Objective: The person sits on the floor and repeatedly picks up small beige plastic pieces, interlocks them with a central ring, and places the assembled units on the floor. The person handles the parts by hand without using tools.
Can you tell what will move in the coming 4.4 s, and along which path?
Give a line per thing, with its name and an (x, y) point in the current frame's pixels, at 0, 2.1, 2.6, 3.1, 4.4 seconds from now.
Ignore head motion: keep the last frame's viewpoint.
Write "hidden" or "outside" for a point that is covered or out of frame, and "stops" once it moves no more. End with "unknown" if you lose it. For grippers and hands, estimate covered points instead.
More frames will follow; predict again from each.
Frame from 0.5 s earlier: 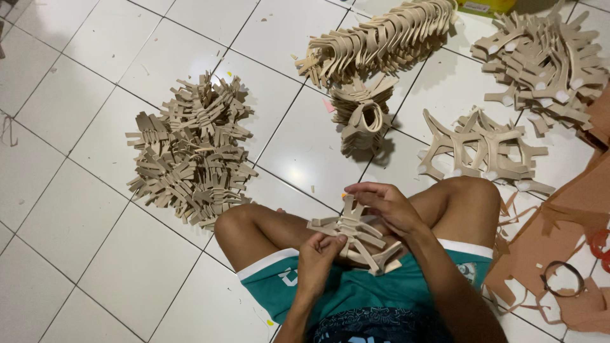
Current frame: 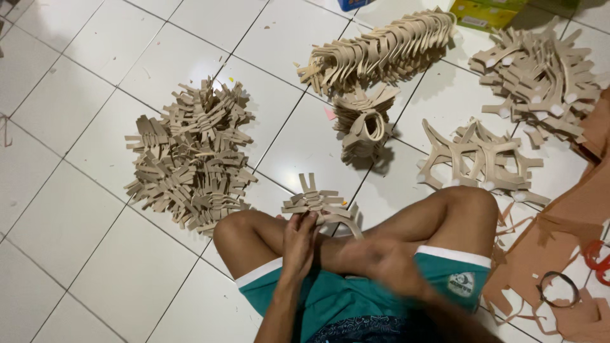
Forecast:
beige strap piece with ring loop: (317, 205) hidden hidden (367, 175) (359, 179)

